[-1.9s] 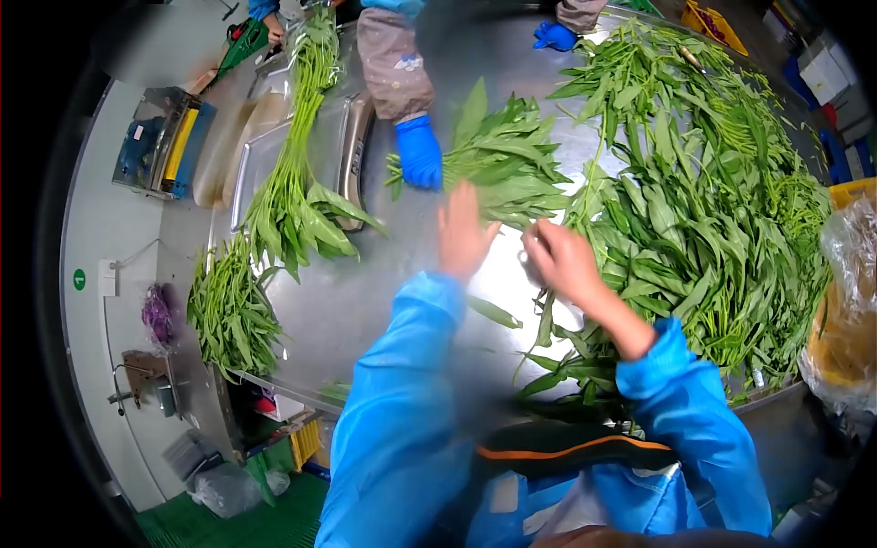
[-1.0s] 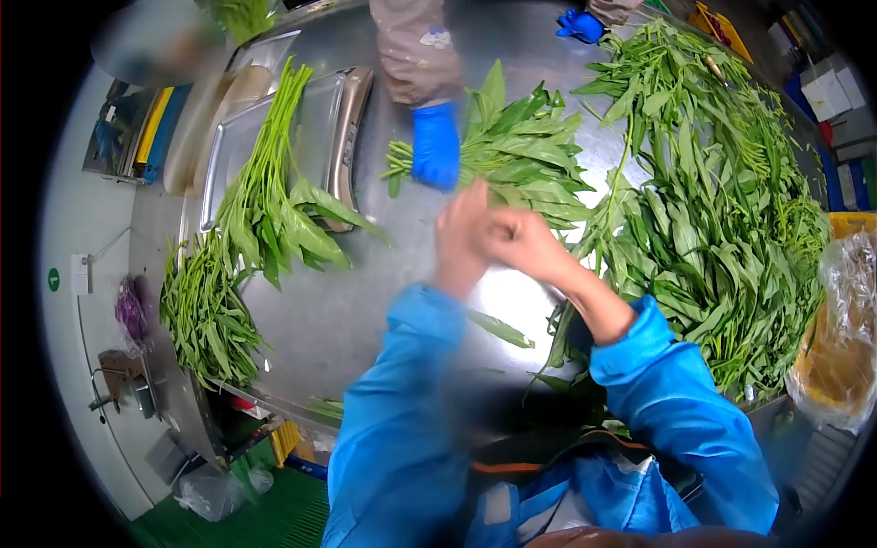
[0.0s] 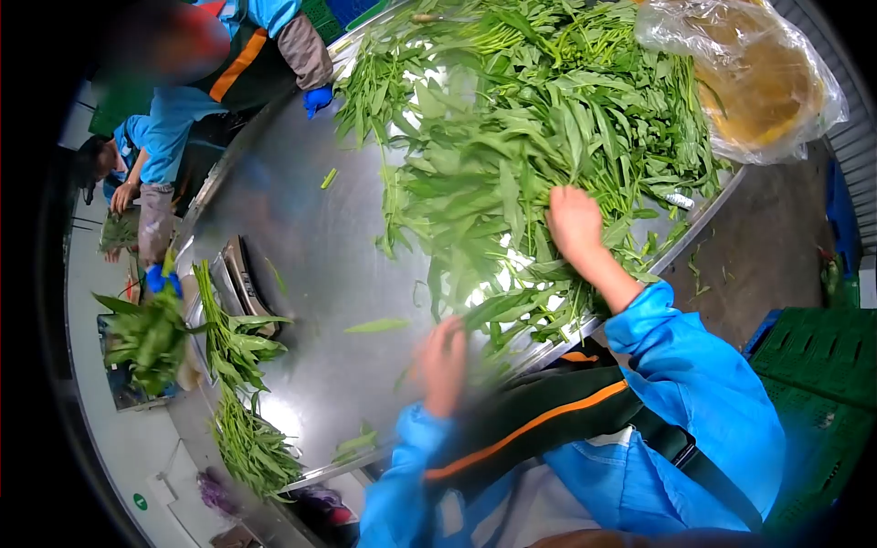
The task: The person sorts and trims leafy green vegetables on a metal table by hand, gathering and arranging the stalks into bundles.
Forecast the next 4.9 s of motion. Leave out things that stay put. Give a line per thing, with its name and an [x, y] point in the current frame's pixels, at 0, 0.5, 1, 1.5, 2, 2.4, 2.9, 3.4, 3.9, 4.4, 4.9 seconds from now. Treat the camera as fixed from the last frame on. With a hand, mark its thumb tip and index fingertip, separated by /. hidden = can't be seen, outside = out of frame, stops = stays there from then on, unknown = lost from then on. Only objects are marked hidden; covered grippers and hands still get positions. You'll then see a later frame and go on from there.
gathered bunch of leafy green stalks: hidden [481, 254] [478, 265] [481, 273] [440, 282] [427, 304] [454, 290] [427, 322] [411, 322] [437, 295] [452, 308]
left hand: [461, 335]/[457, 321] [501, 326]/[501, 317] [503, 316]/[504, 311] [514, 302]/[524, 299] [449, 294]/[455, 291] [425, 310]/[429, 310] [481, 313]/[471, 302] [463, 313]/[484, 302] [399, 319]/[413, 324] [469, 306]/[483, 301] [466, 314]/[469, 307]
right hand: [555, 207]/[560, 202] [533, 308]/[521, 289] [514, 286]/[524, 285] [525, 323]/[514, 309] [541, 304]/[532, 308] [504, 310]/[513, 307] [570, 210]/[580, 204] [513, 281]/[524, 281] [514, 328]/[529, 324] [495, 292]/[499, 307] [565, 244]/[572, 233]

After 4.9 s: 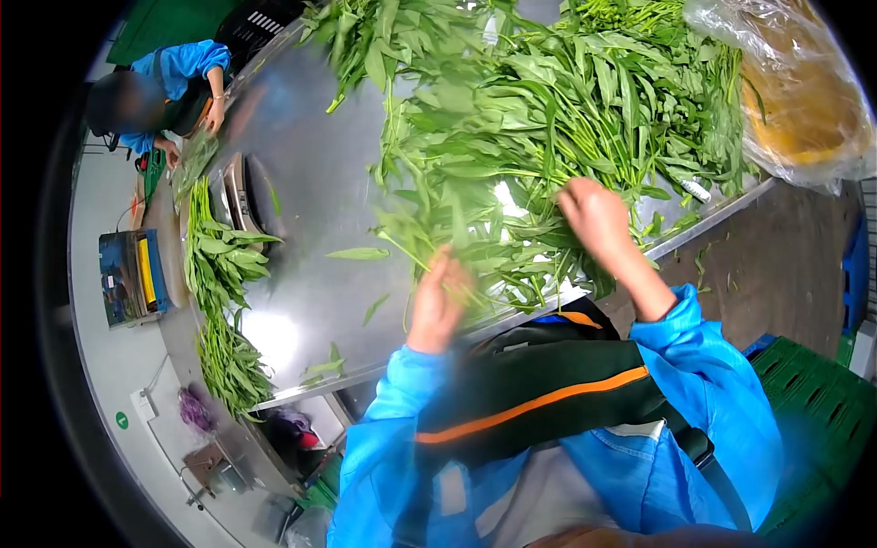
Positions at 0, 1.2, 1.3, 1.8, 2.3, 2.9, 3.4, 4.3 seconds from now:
gathered bunch of leafy green stalks: [428, 247] [458, 226] [458, 226] [429, 231] [413, 238] [468, 229] [451, 232] [460, 215]
small handful of leafy green stalks: hidden hidden hidden hidden [574, 143] [550, 116] [537, 154] [534, 171]
left hand: [440, 256]/[446, 249] [480, 258]/[492, 259] [481, 255]/[492, 255] [460, 252]/[464, 243] [433, 242]/[439, 237] [493, 258]/[502, 257] [471, 247]/[480, 248] [506, 236]/[505, 224]
right hand: [558, 202]/[568, 193] [491, 277]/[501, 269] [489, 278]/[497, 269] [498, 259]/[502, 264] [510, 266]/[514, 267] [576, 167]/[588, 159] [579, 192]/[579, 193] [547, 231]/[553, 202]

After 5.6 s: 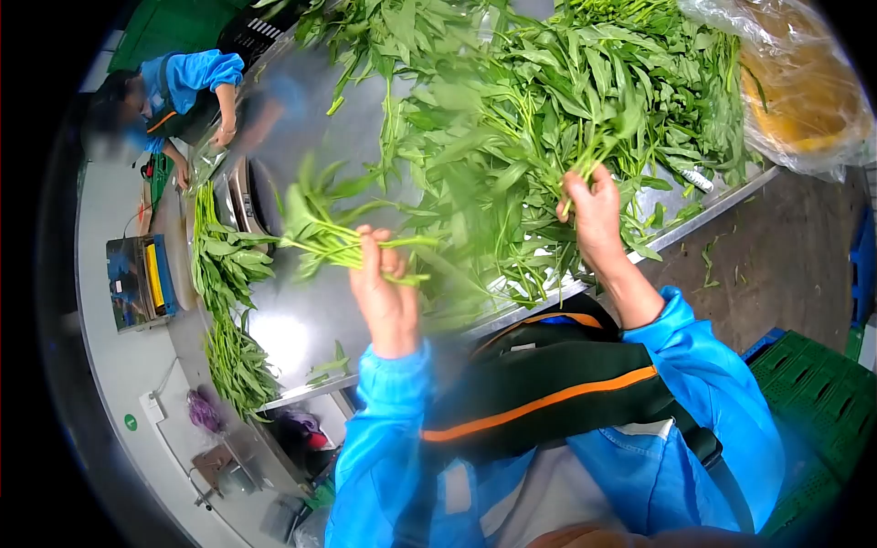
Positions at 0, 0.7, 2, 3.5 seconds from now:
gathered bunch of leafy green stalks: [340, 240] [423, 226] [422, 217] [394, 217]
small handful of leafy green stalks: [600, 137] [495, 198] hidden hidden
left hand: [366, 236]/[368, 227] [433, 234]/[441, 225] [456, 228]/[456, 227] [427, 235]/[422, 229]
right hand: [563, 175]/[563, 175] [517, 256]/[521, 250] [513, 172]/[524, 166] [503, 295]/[510, 283]

